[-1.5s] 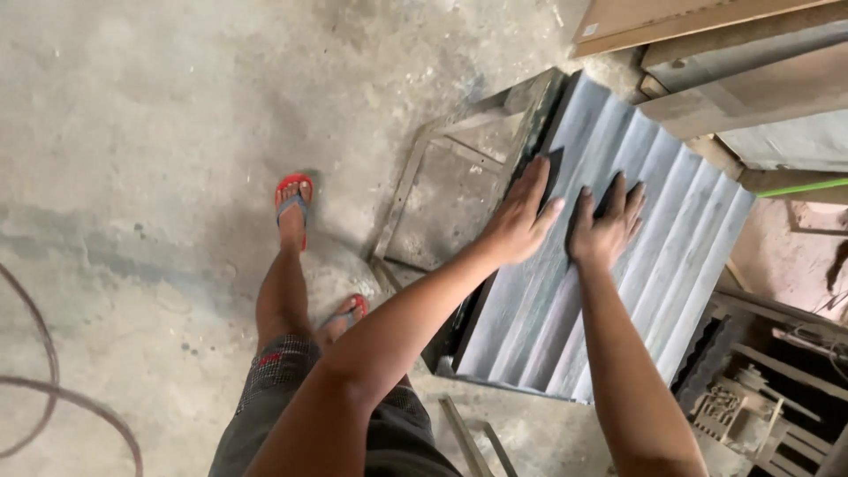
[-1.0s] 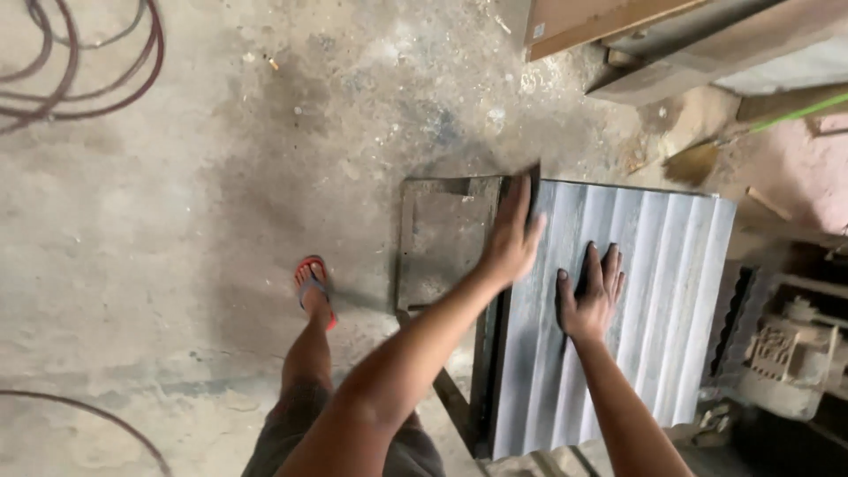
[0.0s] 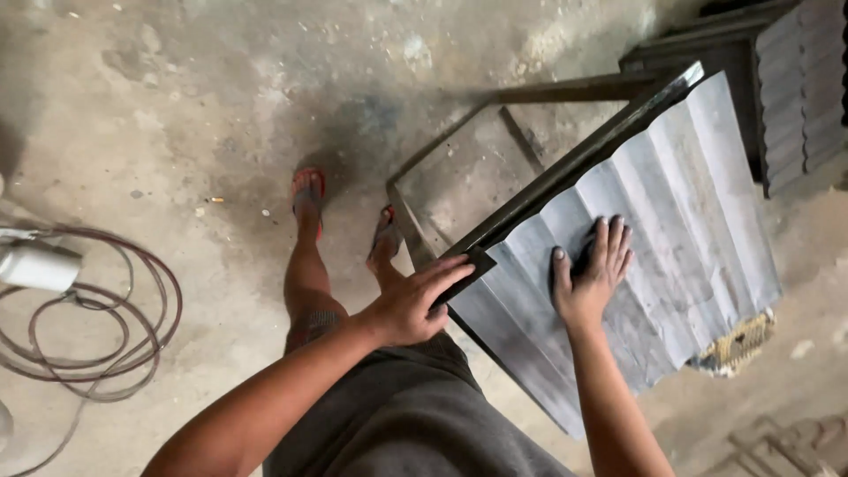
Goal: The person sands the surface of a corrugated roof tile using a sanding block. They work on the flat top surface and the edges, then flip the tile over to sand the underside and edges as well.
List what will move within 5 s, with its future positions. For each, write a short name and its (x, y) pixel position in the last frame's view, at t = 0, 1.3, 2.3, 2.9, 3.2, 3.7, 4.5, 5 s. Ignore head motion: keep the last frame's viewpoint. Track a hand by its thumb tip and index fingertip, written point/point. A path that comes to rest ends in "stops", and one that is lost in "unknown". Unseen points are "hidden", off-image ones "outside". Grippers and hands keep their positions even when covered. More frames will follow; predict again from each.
dark sandpaper piece: (466, 272) (451, 266) (574, 187) (528, 228) (578, 198) (602, 178) (628, 157) (674, 119)
gray corrugated roof tile: (623, 252) (628, 240) (646, 228) (648, 217) (651, 218) (659, 218) (663, 226) (647, 229)
left hand: (444, 301)/(476, 269) (415, 307)/(442, 267) (550, 222)/(577, 178) (523, 253)/(544, 207) (562, 226)/(582, 178) (586, 207)/(609, 159) (607, 190)/(636, 140) (656, 157)/(674, 110)

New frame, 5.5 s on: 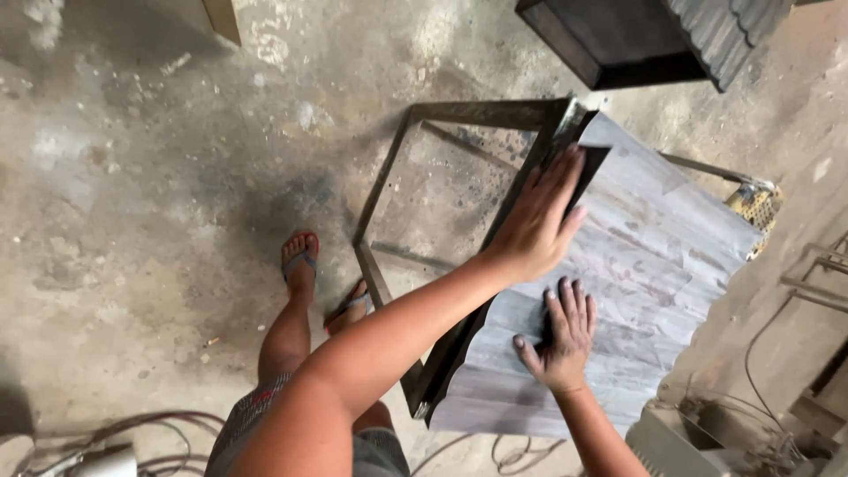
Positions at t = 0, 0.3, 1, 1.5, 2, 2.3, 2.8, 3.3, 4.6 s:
dark sandpaper piece: (587, 172) (590, 148) (583, 157) (608, 108) (499, 325) (444, 423) outside outside (527, 175)
gray corrugated roof tile: (604, 285) (603, 283) (604, 286) (600, 293) (592, 304) (588, 308) (661, 399) (600, 332) (608, 284)
left hand: (588, 205)/(587, 153) (589, 187)/(587, 134) (586, 184)/(582, 130) (609, 154)/(600, 99) (501, 359)/(496, 308) (444, 465)/(441, 413) outside (491, 283)/(461, 223) (526, 191)/(535, 160)
right hand: (511, 340)/(547, 293) (514, 339)/(546, 294) (514, 338)/(545, 294) (516, 337)/(546, 292) (511, 339)/(548, 293) (515, 339)/(546, 296) outside/(475, 470) outside (599, 264)/(637, 251)

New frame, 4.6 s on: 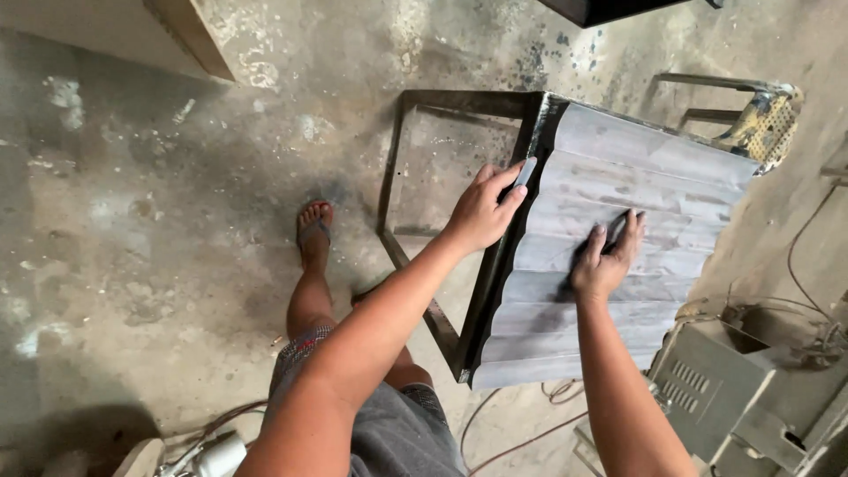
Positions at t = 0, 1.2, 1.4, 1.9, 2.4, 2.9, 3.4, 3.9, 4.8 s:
dark sandpaper piece: (522, 176) (528, 167) (531, 159) (527, 172) (518, 187) (520, 178) (526, 181) (530, 166) (518, 188)
left hand: (523, 191)/(526, 161) (534, 171)/(535, 165) (534, 163)/(535, 157) (534, 180)/(534, 172) (528, 190)/(528, 188) (531, 183)/(530, 179) (534, 180)/(537, 169) (537, 163)/(542, 157) (524, 192)/(522, 198)

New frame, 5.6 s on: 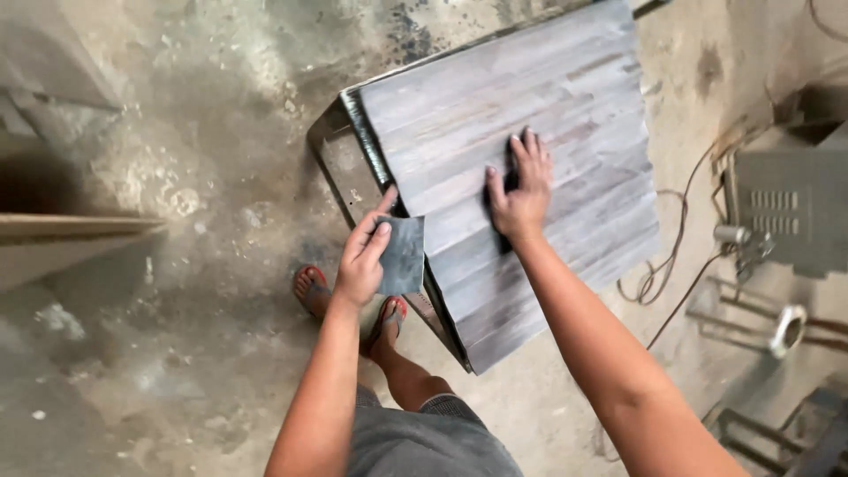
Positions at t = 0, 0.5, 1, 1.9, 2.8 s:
dark sandpaper piece: (400, 254) (425, 338) (584, 396) (675, 334) (697, 136)
gray corrugated roof tile: (517, 172) (533, 182) (589, 209) (572, 171) (577, 190)
left hand: (388, 226)/(402, 226) (412, 311)/(417, 308) (570, 368)/(561, 342) (642, 251)/(639, 243) (608, 231)/(578, 207)
right hand: (490, 169)/(513, 137) (458, 281)/(468, 240) (593, 382)/(591, 373) (672, 346)/(683, 352) (704, 142)/(688, 124)

